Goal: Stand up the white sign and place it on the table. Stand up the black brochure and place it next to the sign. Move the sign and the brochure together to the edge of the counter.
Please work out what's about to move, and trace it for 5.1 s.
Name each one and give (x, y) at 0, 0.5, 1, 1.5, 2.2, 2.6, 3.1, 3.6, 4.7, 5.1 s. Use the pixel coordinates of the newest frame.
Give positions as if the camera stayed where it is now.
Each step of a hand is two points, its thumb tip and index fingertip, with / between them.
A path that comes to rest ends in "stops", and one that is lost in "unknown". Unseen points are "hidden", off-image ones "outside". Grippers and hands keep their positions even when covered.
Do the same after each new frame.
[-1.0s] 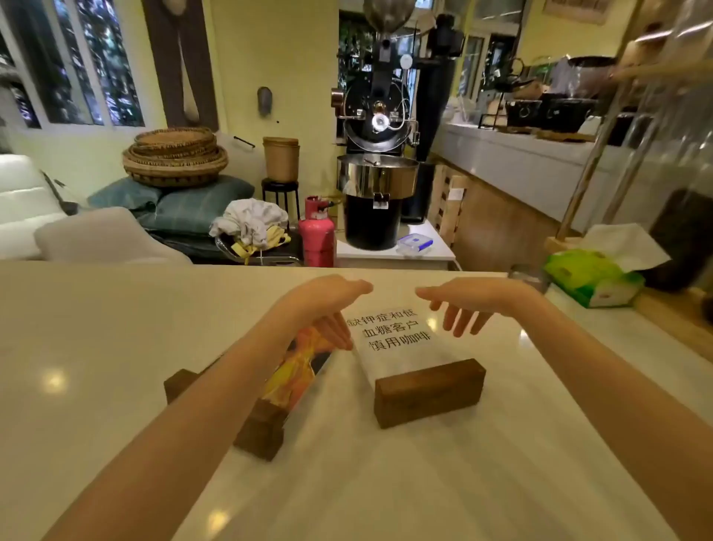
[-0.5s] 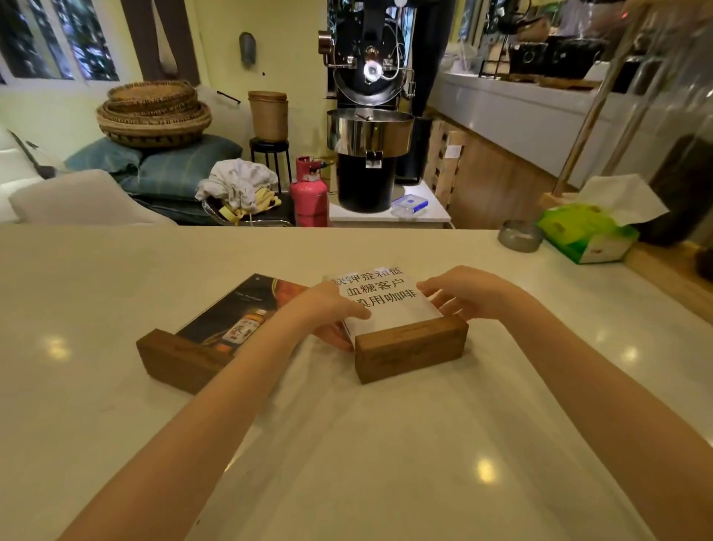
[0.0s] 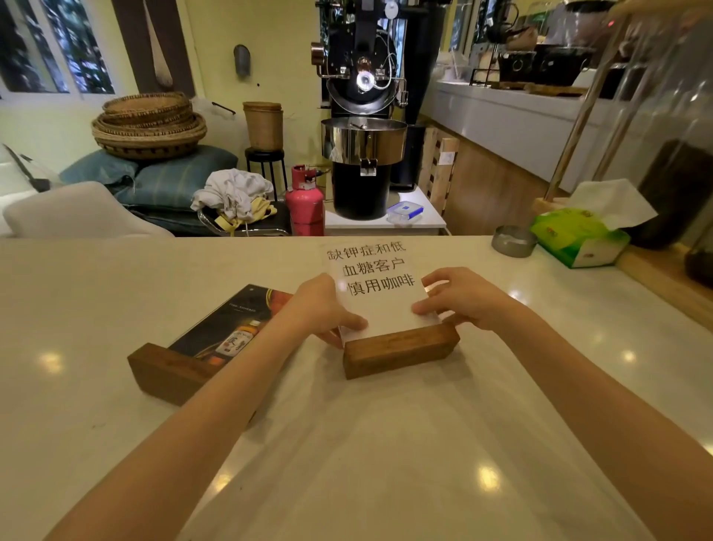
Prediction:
white sign with wooden base: (384, 303) (391, 260) (397, 268) (405, 266) (405, 266) (405, 266) (405, 266) (405, 266) (407, 268) (455, 278)
black brochure with wooden base: (226, 348) (226, 348) (226, 348) (226, 348) (228, 345) (231, 331) (225, 274) (234, 277) (252, 275) (310, 260)
left hand: (370, 328)/(349, 299) (365, 294)/(333, 214) (366, 289)/(351, 237) (348, 309)/(343, 276) (204, 324)/(206, 323) (206, 327)/(211, 318) (205, 292)/(196, 276) (213, 293)/(202, 272) (236, 299)/(208, 263) (297, 283)/(277, 248)
right hand: (410, 308)/(414, 288) (413, 280)/(431, 254) (418, 287)/(436, 264) (426, 273)/(432, 272) (265, 350)/(269, 356) (264, 343)/(275, 337) (274, 298)/(286, 276) (282, 305)/(292, 283) (423, 303)/(423, 271) (473, 320)/(477, 288)

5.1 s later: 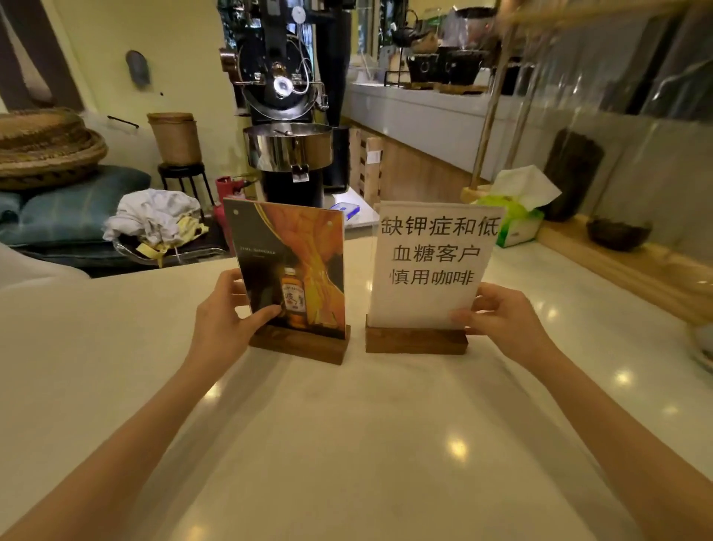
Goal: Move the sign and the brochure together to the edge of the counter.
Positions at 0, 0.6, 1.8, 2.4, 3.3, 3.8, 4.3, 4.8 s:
white sign with wooden base: (429, 277) (559, 280) (677, 268) (679, 271) (688, 259) (682, 260) (686, 269) (686, 269)
black brochure with wooden base: (292, 280) (453, 256) (600, 220) (609, 220) (617, 213) (613, 212) (626, 209) (624, 213)
left hand: (278, 304)/(251, 271) (434, 270)/(414, 242) (579, 235)/(572, 210) (592, 232)/(578, 209) (623, 281)/(616, 269) (617, 275)/(610, 264) (598, 274)/(593, 257) (602, 276)/(595, 266)
right hand: (452, 313)/(450, 283) (586, 322)/(584, 301) (711, 299)/outside (711, 299)/outside outside outside (662, 174)/(668, 170) (664, 173)/(665, 173)

